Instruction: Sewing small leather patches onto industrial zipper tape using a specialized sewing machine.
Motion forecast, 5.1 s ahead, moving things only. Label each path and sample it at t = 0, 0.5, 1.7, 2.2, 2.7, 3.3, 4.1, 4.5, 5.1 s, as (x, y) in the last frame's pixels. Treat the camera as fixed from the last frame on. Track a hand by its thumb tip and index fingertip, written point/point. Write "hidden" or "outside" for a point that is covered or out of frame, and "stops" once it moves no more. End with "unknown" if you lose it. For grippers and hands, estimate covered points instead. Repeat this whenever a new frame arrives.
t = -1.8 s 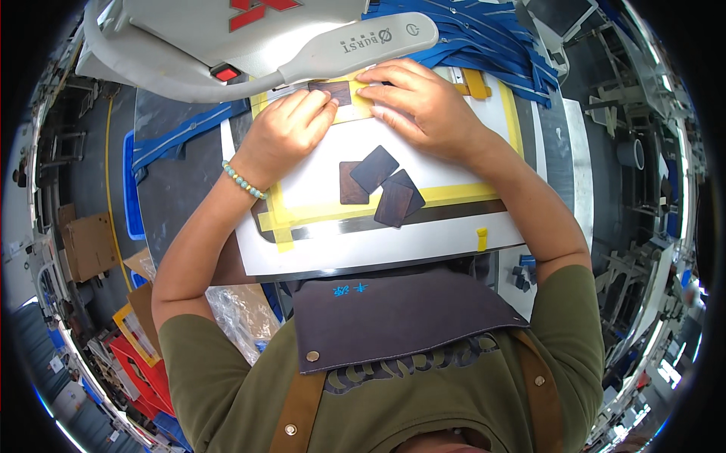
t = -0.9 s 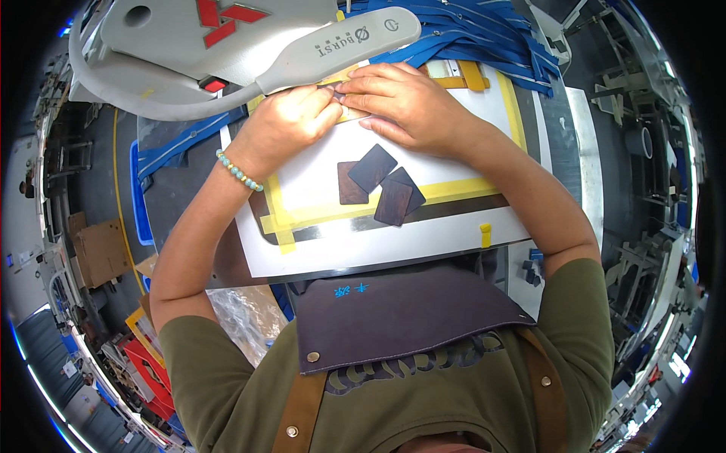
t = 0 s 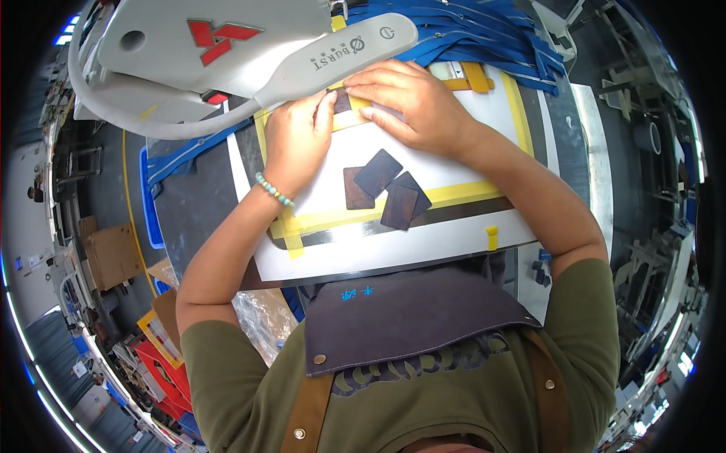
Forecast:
dark leather patch with navy face: (338, 100) (323, 101) (327, 99) (323, 99) (327, 99) (330, 97) (319, 97) stops
blue zipper tape: hidden hidden hidden hidden (441, 3) (451, 7) (425, 60) (425, 79) (424, 77)
left hand: (330, 96)/(320, 108) (314, 111)/(310, 108) (314, 131)/(315, 103) (310, 130)/(313, 106) (319, 136)/(321, 109) (319, 130)/(322, 110) (338, 136)/(333, 107) stops
right hand: (365, 116)/(353, 93) (354, 135)/(338, 109) (368, 107)/(353, 92) (359, 127)/(346, 105) outside (473, 12)/(465, 2) (440, 53)/(438, 45) (400, 37)/(390, 20) (398, 92)/(386, 84)

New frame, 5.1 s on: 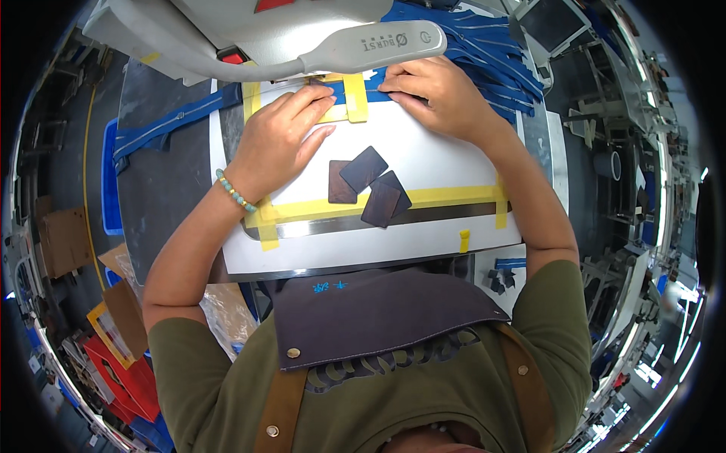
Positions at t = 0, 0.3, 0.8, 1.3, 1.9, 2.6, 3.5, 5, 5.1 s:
dark leather patch with navy face: (317, 87) (316, 86) (319, 87) (322, 96) (335, 96) stops
blue zipper tape: (425, 89) (421, 90) (443, 87) (443, 92) (449, 93) (446, 91) (447, 90) (455, 87) (457, 88)
left hand: (327, 129)/(329, 103) (327, 130)/(330, 103) (325, 129)/(329, 102) (307, 136)/(314, 103) (319, 134)/(326, 104) (325, 127)/(330, 101) (308, 131)/(326, 111) (310, 124)/(327, 108) (309, 125)/(327, 107)
right hand: (397, 99)/(388, 90) (400, 99)/(389, 93) (359, 114)/(345, 99) (360, 117)/(338, 104) (373, 99)/(359, 89) (367, 118)/(353, 104) (367, 118)/(357, 108) (383, 124)/(364, 106) (382, 124)/(363, 105)

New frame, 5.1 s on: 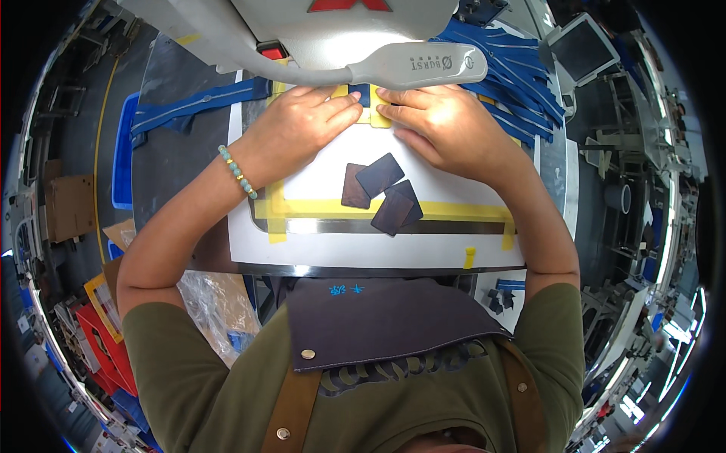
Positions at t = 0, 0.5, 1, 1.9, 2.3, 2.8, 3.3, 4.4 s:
dark leather patch with navy face: (358, 95) (359, 95) (359, 95) (362, 133) (338, 119) (314, 105) (293, 97) (305, 104)
blue zipper tape: (482, 106) (491, 108) (496, 112) (437, 196) (330, 200) (244, 172) (225, 155) (232, 149)
left hand: (331, 125)/(351, 110) (332, 119)/(351, 101) (313, 123)/(326, 95) (346, 145)/(352, 118) (328, 139)/(331, 117) (238, 85)/(315, 87) (231, 85)/(285, 79) (230, 83)/(292, 81)
right hand: (404, 133)/(387, 113) (402, 128)/(391, 107) (405, 120)/(392, 97) (397, 166)/(402, 160) (373, 210)/(350, 196) (362, 125)/(355, 97) (379, 112)/(371, 86) (377, 97)/(380, 87)

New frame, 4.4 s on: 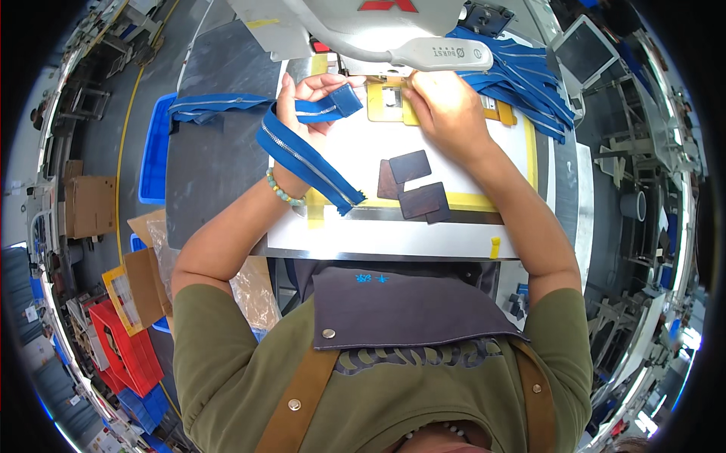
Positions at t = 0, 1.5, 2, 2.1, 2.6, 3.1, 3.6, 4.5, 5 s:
dark leather patch with navy face: (346, 101) (295, 84) stops
blue zipper tape: (276, 138) (232, 99) stops
navy leather patch: (410, 166) (416, 167) (412, 155) (411, 155) (380, 121) (372, 91) (387, 93) (398, 95) (397, 95)
left hand: (282, 75)/(336, 79) (261, 88)/(266, 75) (382, 173)/(402, 162) (381, 173)/(398, 162) (354, 152)/(376, 137) (350, 116)/(367, 103) (364, 113)/(375, 103) stops
right hand: (408, 96)/(411, 87) (431, 173)/(427, 151) (419, 158)/(409, 158) (417, 158)/(406, 157) (417, 124)/(425, 114) (408, 111)/(401, 97) (418, 112)/(413, 103) (415, 118)/(405, 105) (412, 121)/(402, 108)

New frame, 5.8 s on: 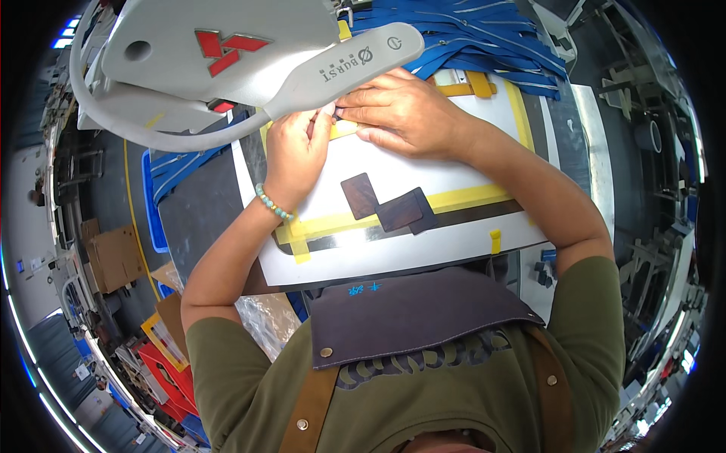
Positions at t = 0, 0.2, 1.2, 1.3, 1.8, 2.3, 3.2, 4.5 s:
navy leather patch: (336, 114) (341, 114) (335, 106) (337, 107) (337, 107) (329, 102) (322, 97) (320, 97)
blue zipper tape: hidden hidden (444, 28) (447, 24) (432, 76) (434, 84) (429, 87) (424, 88)
left hand: (330, 106)/(328, 111) (335, 106)/(330, 111) (328, 128)/(326, 116) (325, 128)/(325, 117) (322, 125)/(321, 119) (345, 142)/(341, 117) stops
right hand: (361, 135)/(347, 114) (361, 142)/(352, 118) (443, 20)/(445, 6) (439, 24)/(442, 11) (401, 77)/(394, 64) (385, 105)/(381, 91) (371, 28)/(360, 15) (384, 107)/(367, 95)

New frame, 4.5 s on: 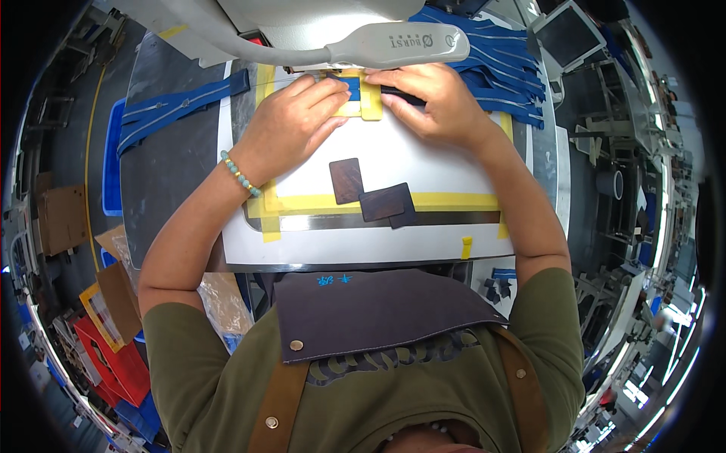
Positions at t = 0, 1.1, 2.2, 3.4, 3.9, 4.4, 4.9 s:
navy leather patch: (327, 76) (348, 89) (349, 90) (348, 89) stops
blue zipper tape: (431, 93) (457, 93) (458, 90) (465, 92) (469, 86) (474, 84) (485, 97)
left hand: (340, 121)/(343, 97) (331, 132)/(340, 98) (336, 127)/(340, 101) (313, 121)/(338, 103) (315, 119)/(334, 104) (316, 117)/(336, 101) (312, 109)/(331, 91)
right hand: (388, 101)/(376, 85) (379, 115)/(362, 104) (383, 114)/(368, 105) (393, 112)/(375, 102) (392, 113)/(372, 100) stops

